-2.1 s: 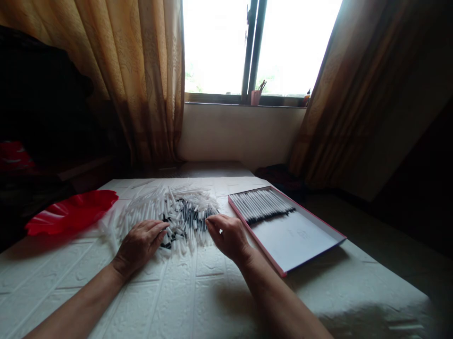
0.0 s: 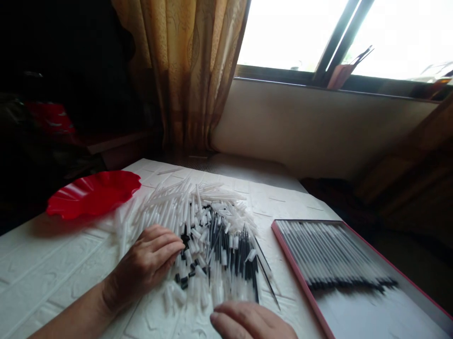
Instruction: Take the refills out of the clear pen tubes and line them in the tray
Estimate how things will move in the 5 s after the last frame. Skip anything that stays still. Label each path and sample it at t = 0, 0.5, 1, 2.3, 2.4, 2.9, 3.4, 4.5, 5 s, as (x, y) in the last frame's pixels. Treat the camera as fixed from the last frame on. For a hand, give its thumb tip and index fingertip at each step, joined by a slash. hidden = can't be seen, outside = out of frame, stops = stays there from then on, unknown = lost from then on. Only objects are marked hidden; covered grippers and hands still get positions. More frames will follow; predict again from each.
left hand: (175, 250)/(185, 251) (166, 238)/(173, 240) (153, 234)/(160, 234) (162, 255)/(174, 253) (161, 251)/(172, 248) (161, 262)/(177, 251) (167, 269)/(184, 259) (169, 182)/(168, 177) (168, 175)/(166, 171)

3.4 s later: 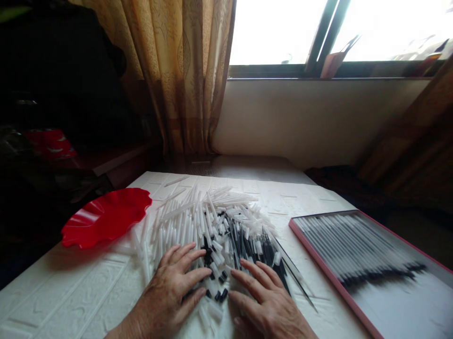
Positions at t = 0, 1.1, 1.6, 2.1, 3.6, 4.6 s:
clear pen tube: (176, 181) (176, 181) (179, 179) (195, 174) hidden hidden
left hand: (196, 284)/(211, 272) (179, 193)/(177, 188) (176, 185)/(173, 181) (191, 184)/(190, 179) (197, 304)/(197, 313) (187, 282)/(192, 282)
right hand: (235, 305)/(232, 296) (254, 282)/(247, 279) unknown

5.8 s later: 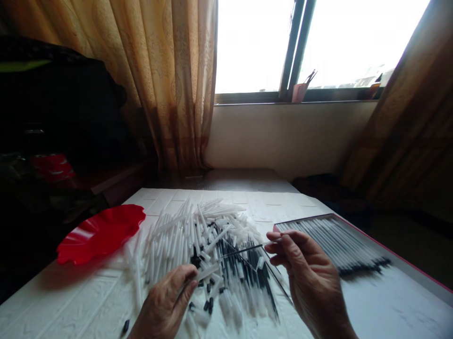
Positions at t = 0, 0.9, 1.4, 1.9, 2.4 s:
clear pen tube: (201, 276) (200, 282) (116, 242) (137, 246) (118, 248)
black ink refill: (249, 249) (224, 270) (117, 253) (136, 254) (116, 257)
small black pen end cap: (125, 327) (125, 327) (125, 327) (118, 329) (111, 330)
left hand: (193, 287)/(196, 275) (193, 290)/(201, 277) (118, 243)/(123, 236) (136, 249)/(142, 233) (120, 245)/(126, 232)
right hand: (282, 236)/(280, 235) (248, 260)/(245, 254) (179, 325)/(172, 329) (135, 336)/(140, 334) (133, 331)/(122, 326)

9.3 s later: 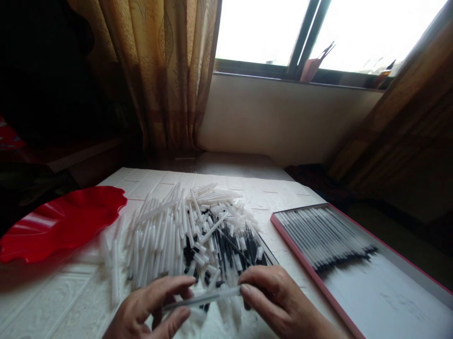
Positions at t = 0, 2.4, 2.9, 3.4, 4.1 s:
clear pen tube: (202, 299) (199, 318) (201, 318) (194, 300) (182, 298)
black ink refill: (200, 299) (199, 318) (201, 318) (194, 300) (182, 298)
right hand: (239, 289)/(241, 309) (222, 308)/(213, 304) (219, 312)/(214, 310) (229, 299)/(222, 300) (242, 297)/(234, 304)

